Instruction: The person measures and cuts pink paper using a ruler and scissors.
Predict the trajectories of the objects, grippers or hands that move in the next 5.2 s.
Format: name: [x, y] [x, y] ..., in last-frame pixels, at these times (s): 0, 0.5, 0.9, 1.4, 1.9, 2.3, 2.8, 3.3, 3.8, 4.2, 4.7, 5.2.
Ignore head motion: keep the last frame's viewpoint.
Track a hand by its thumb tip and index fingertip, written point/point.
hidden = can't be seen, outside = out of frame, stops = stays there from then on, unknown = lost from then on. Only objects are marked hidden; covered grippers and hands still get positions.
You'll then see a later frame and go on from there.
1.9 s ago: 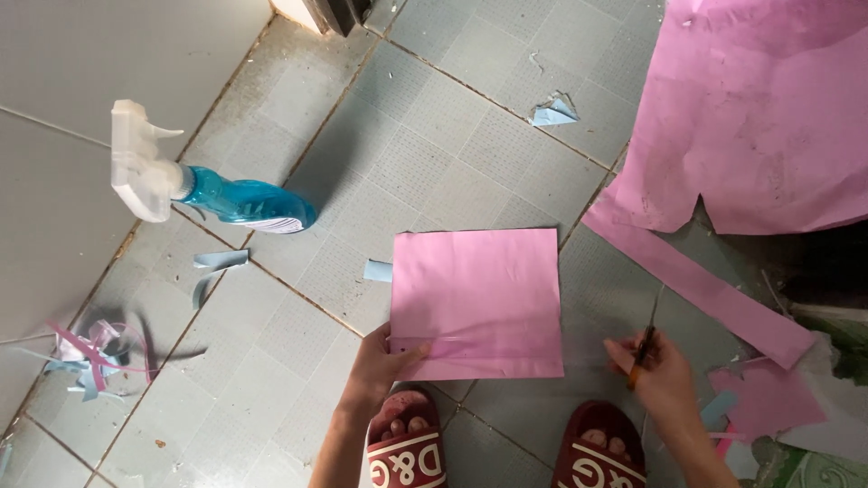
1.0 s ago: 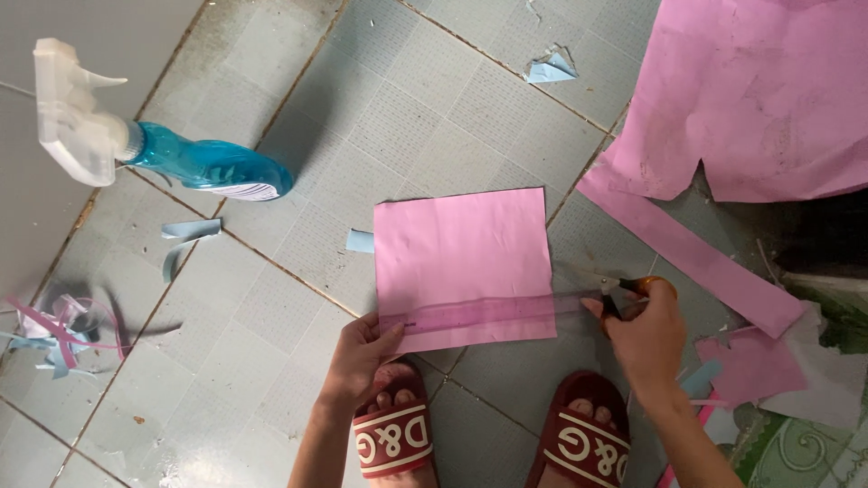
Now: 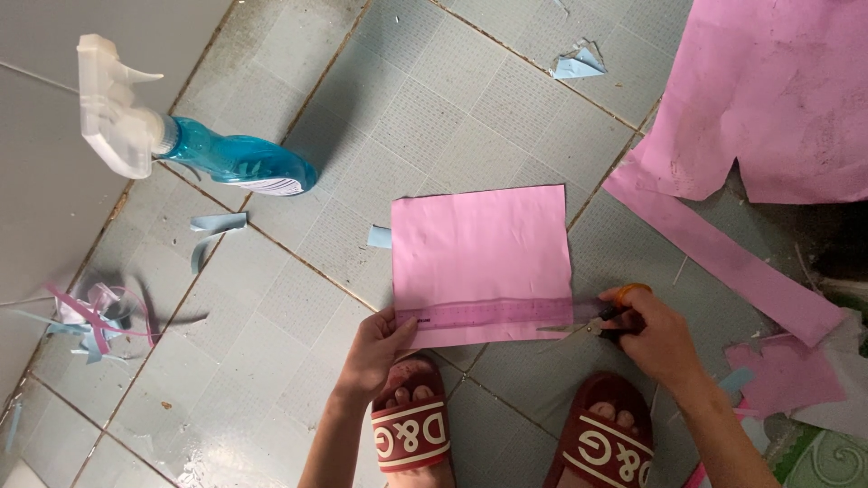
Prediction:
square pink paper sheet: [481, 267] [477, 267] [474, 267] [473, 267] [472, 267] [485, 244] stops
clear pink plastic ruler: [510, 312] [504, 313] [504, 317] [503, 314] [504, 312] [520, 288] stops
orange and black handled scissors: [602, 321] [612, 319] [618, 318] [618, 315] [624, 310] [553, 403] [514, 385] [508, 380] stops
left hand: [415, 320]/[426, 313] [411, 318]/[416, 320] [410, 320]/[418, 314] [409, 322]/[418, 312] [409, 321]/[418, 309] [425, 302]/[434, 291] [428, 302]/[436, 289] stops
right hand: [630, 337]/[614, 315] [641, 337]/[626, 313] [642, 337]/[623, 305] [648, 337]/[626, 304] [636, 332]/[632, 301] [540, 402]/[547, 438] [498, 394]/[518, 448] [490, 388]/[516, 441] stops

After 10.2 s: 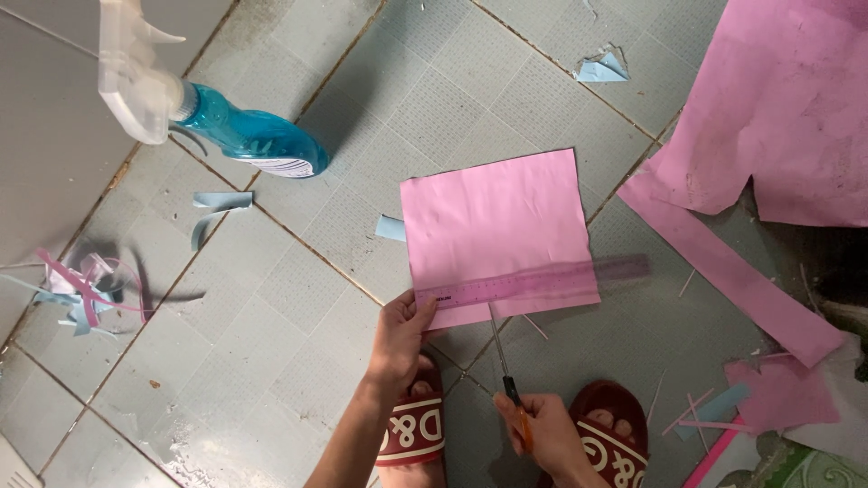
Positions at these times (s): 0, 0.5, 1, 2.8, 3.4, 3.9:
square pink paper sheet: [499, 240] [498, 242] [506, 239] [506, 242] [511, 243] [516, 231]
clear pink plastic ruler: [533, 283] [531, 283] [528, 277] [520, 336] [592, 310] [584, 318]
orange and black handled scissors: [509, 382] [509, 382] [514, 380] [710, 380] [784, 379] [790, 377]
left hand: [434, 298]/[445, 289] [435, 297]/[443, 288] [424, 295]/[421, 288] [389, 280]/[399, 281] [446, 236]/[426, 210] [446, 229]/[424, 208]
right hand: [493, 391]/[516, 435] [494, 390]/[517, 435] [499, 390]/[520, 432] [647, 390]/[636, 385] [718, 373]/[721, 372] [725, 371]/[720, 377]

